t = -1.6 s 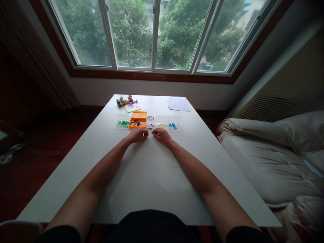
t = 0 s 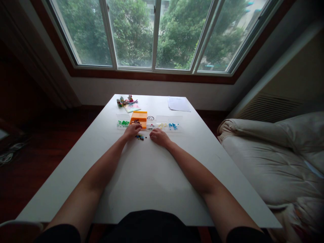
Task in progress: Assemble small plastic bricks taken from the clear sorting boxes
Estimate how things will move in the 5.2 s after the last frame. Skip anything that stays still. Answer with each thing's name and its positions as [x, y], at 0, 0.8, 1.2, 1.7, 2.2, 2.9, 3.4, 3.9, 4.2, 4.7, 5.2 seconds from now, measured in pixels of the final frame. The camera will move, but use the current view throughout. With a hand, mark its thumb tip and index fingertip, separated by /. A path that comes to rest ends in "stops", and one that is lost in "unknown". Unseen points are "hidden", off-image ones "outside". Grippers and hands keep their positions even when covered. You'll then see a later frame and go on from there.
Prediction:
left hand: [141, 129]/[142, 128] [140, 136]/[140, 136] [139, 135]/[140, 135] [140, 131]/[141, 131] [129, 120]/[129, 120] [136, 125]/[138, 125] [138, 128]/[140, 127] [140, 128]/[141, 129] stops
right hand: [152, 138]/[150, 137] [172, 123]/[171, 122] [170, 123]/[169, 123] [167, 125]/[165, 124] [164, 127]/[163, 127] [144, 142]/[142, 135] [145, 142]/[142, 140] [145, 142]/[143, 142] [146, 141]/[144, 141] [147, 141]/[146, 142] [150, 139]/[148, 140]

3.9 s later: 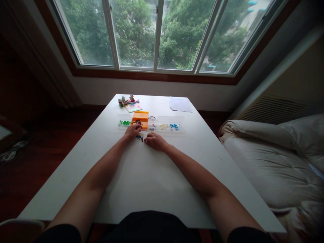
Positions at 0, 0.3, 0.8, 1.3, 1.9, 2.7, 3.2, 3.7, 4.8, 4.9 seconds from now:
left hand: [141, 129]/[143, 129] [141, 129]/[143, 129] [141, 130]/[143, 130] [141, 130]/[143, 130] [142, 130]/[143, 130] [142, 131]/[143, 130] [142, 136]/[143, 135] [144, 136]/[145, 135] stops
right hand: [146, 142]/[144, 142] [147, 142]/[145, 142] [149, 141]/[148, 142] [152, 140]/[150, 140] [158, 132]/[155, 130] [180, 123]/[179, 121] [179, 123]/[177, 122] [176, 124]/[174, 123] [167, 127]/[164, 126] [164, 128]/[161, 128]

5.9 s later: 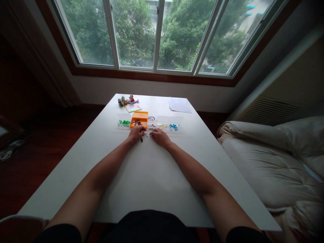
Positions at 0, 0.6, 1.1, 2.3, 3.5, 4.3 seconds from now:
small dark brown brick: [154, 140] [154, 140] [154, 140] [154, 140] [154, 139] [137, 123]
left hand: [144, 131]/[146, 131] [147, 137]/[148, 137] [147, 137]/[147, 136] [141, 127]/[141, 125] [154, 140]/[155, 141] [137, 123]/[138, 121]
right hand: [152, 136]/[150, 136] [157, 135]/[154, 134] [156, 135]/[155, 136] [162, 128]/[161, 128] [160, 130]/[159, 131] [152, 137]/[150, 135]

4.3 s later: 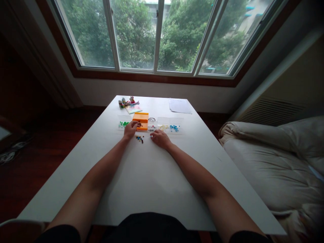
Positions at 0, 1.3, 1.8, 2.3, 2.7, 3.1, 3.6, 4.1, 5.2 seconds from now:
left hand: [137, 124]/[138, 123] [143, 137]/[145, 136] [143, 134]/[145, 135] [145, 137]/[146, 136] [143, 130]/[144, 129] [137, 124]/[137, 124] [136, 125]/[137, 124] [141, 131]/[143, 131] [152, 141]/[155, 133]
right hand: [152, 138]/[150, 136] [170, 126]/[169, 125] [169, 127]/[166, 126] [168, 127]/[166, 126] [167, 128]/[164, 127] [155, 135]/[153, 135] [146, 141]/[144, 136] [148, 138]/[146, 138] [164, 126]/[163, 126]

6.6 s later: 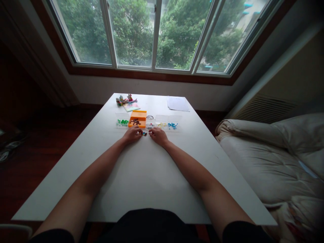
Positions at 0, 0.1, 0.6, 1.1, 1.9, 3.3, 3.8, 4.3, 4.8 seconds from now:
left hand: [141, 135]/[143, 134] [141, 135]/[143, 134] [142, 135]/[143, 135] [136, 126]/[136, 125] [130, 124]/[131, 123] [141, 134]/[143, 133] stops
right hand: [150, 134]/[149, 133] [150, 134]/[149, 133] [150, 134]/[149, 134] [150, 134]/[149, 134] [145, 139]/[143, 135] [150, 133]/[148, 131] [147, 137]/[144, 135] stops

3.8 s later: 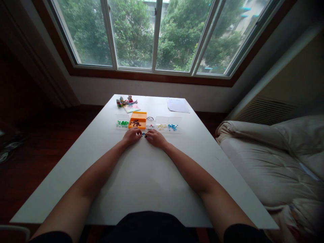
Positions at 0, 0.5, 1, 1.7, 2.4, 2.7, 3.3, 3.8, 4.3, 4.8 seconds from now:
left hand: [141, 135]/[141, 135] [142, 135]/[142, 135] [142, 136]/[143, 136] [142, 136]/[143, 136] [141, 133]/[141, 134] [140, 133]/[141, 134] [141, 135]/[143, 135] [142, 134]/[143, 134] [141, 134]/[143, 134] [135, 124]/[136, 124]
right hand: [147, 139]/[144, 136] [147, 138]/[144, 136] [147, 138]/[144, 135] [148, 137]/[146, 136] [146, 140]/[143, 138] [146, 140]/[145, 140] [165, 125]/[164, 124] [162, 126]/[160, 126] [160, 127]/[159, 127] [153, 132]/[151, 132]

